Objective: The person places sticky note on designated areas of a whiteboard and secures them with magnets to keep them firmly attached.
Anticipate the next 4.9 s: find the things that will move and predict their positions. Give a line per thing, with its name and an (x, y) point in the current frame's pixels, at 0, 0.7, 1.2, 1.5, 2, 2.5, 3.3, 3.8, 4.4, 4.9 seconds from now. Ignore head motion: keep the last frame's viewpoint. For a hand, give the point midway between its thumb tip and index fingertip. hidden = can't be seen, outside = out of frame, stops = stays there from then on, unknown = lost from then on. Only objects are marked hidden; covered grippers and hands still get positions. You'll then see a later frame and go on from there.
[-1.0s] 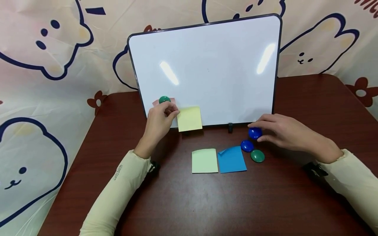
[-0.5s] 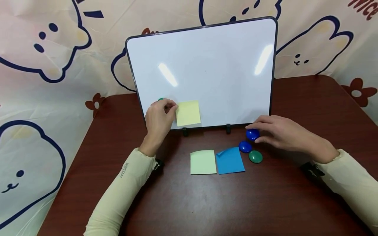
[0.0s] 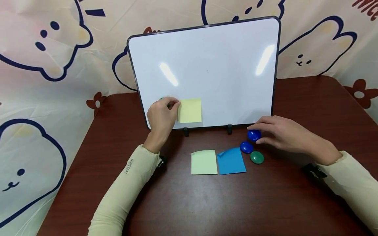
round blue magnet: (255, 135) (255, 135) (255, 135) (253, 136) (252, 136) (253, 131) (243, 123) (241, 113) (235, 107) (229, 111)
right hand: (250, 137) (249, 138) (249, 139) (250, 138) (249, 139) (248, 133) (239, 124) (237, 115) (231, 109) (225, 112)

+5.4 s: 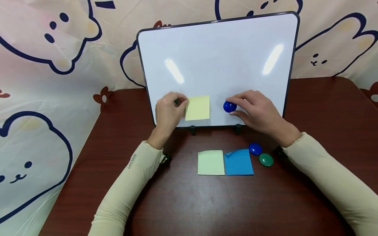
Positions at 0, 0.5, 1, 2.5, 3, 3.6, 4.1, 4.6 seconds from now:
round blue magnet: (230, 106) (224, 105) (219, 103) (206, 97) (200, 98) stops
right hand: (226, 108) (220, 107) (215, 104) (201, 98) (195, 99) (194, 101) (213, 101) (240, 115)

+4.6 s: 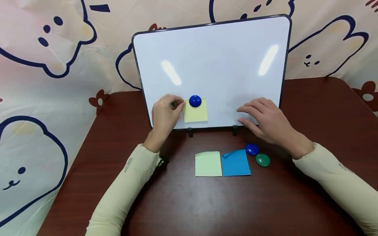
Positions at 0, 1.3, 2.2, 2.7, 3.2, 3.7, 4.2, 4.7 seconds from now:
light green sticky note: (209, 164) (209, 164) (209, 164) (208, 164) (204, 166) (206, 157) (207, 144) (208, 140)
round green magnet: (263, 160) (263, 160) (263, 159) (262, 159) (257, 147) stops
left hand: (180, 102) (195, 147) (195, 157) (193, 156) (193, 153) (193, 144) (195, 133) (193, 130)
right hand: (235, 116) (255, 157) (257, 163) (256, 161) (252, 149) stops

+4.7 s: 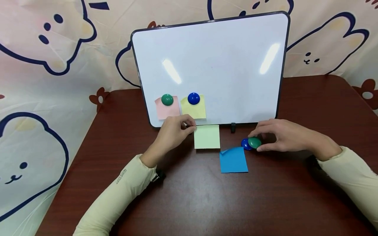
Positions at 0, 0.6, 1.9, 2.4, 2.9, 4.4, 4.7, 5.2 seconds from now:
light green sticky note: (207, 137) (208, 135) (209, 130) (210, 131) (214, 121) (221, 106) stops
left hand: (192, 128) (194, 125) (193, 123) (194, 123) (198, 113) (206, 97) stops

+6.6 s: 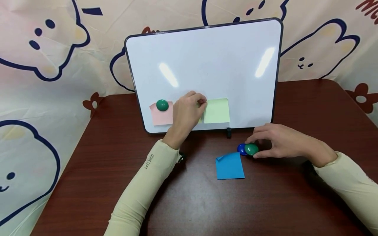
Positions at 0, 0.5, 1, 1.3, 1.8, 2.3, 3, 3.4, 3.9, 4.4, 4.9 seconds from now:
round green magnet: (252, 149) (251, 149) (251, 146) (251, 145) (250, 138) (249, 129) (247, 121) (243, 118) (239, 116) (234, 118) (226, 123)
right hand: (246, 152) (246, 152) (246, 149) (246, 148) (246, 141) (247, 133) (245, 125) (241, 121) (236, 119) (230, 120) (222, 125)

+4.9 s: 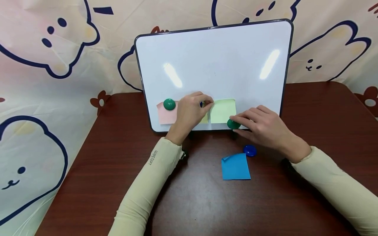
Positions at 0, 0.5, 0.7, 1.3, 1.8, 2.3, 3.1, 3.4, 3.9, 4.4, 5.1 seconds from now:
round green magnet: (234, 123) (230, 113) (229, 110) (229, 105) (225, 104) (224, 103) stops
left hand: (209, 103) (209, 103) (209, 103) (209, 103) (209, 103) (209, 103) (209, 103) (209, 103) (209, 103) (210, 105) (215, 129)
right hand: (229, 125) (225, 115) (224, 113) (224, 107) (221, 106) (220, 104) (218, 103) (218, 103) (219, 108) (225, 140) (243, 149)

